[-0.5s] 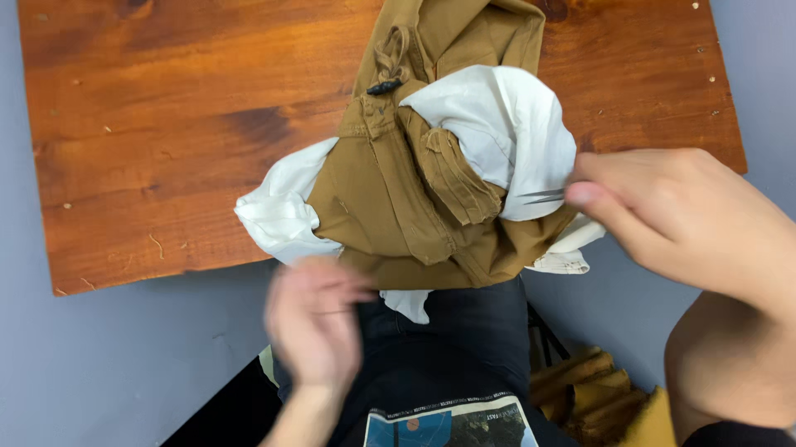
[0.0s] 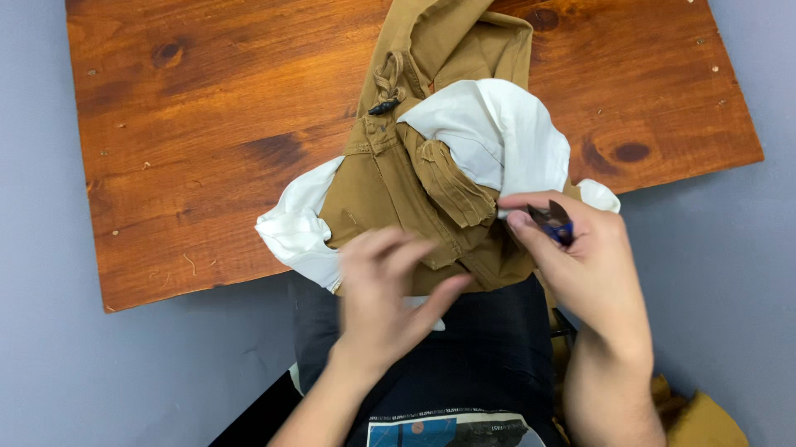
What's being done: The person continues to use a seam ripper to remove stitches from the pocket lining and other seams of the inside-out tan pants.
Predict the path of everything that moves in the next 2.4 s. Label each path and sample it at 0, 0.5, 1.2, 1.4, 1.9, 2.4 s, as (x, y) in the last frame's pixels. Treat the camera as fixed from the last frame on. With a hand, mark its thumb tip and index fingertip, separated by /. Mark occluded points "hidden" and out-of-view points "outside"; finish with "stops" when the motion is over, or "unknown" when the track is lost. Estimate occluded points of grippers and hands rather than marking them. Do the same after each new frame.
blue-handled thread snips: (555, 223) (492, 241) (498, 251) (500, 244) (526, 230) (533, 237)
left hand: (457, 274)/(420, 243) (426, 207)/(443, 206) (451, 216)/(436, 208) (452, 217)/(431, 205) (491, 225)/(451, 219) (466, 224)/(463, 225)
right hand: (515, 218)/(503, 208) (464, 226)/(443, 205) (528, 237)/(483, 281) (524, 233)/(490, 275) (549, 217)/(549, 273) (558, 223)/(529, 267)

